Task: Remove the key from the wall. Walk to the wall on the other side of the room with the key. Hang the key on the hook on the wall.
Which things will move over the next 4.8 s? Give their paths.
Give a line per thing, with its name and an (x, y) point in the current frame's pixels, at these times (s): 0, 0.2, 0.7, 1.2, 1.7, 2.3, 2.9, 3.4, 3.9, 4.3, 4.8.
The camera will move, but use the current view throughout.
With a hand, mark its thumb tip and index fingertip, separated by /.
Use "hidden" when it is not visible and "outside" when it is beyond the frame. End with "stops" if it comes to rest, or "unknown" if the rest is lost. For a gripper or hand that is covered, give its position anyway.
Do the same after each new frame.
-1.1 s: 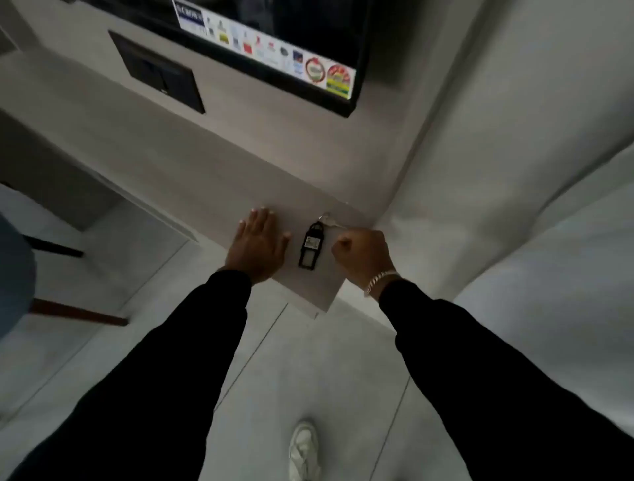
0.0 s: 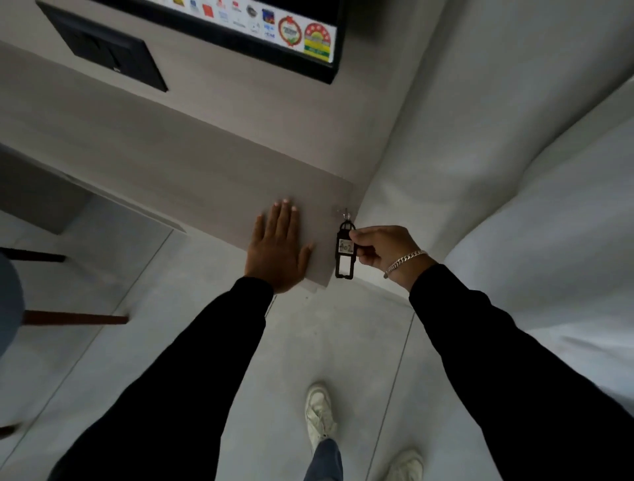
key with black tag and metal ring: (346, 248) (377, 258) outside outside outside hidden hidden hidden hidden hidden hidden
left hand: (309, 242)/(290, 212) (344, 269)/(330, 234) (573, 317)/(560, 261) outside outside unknown
right hand: (349, 238)/(352, 239) (381, 245)/(383, 245) outside outside outside unknown

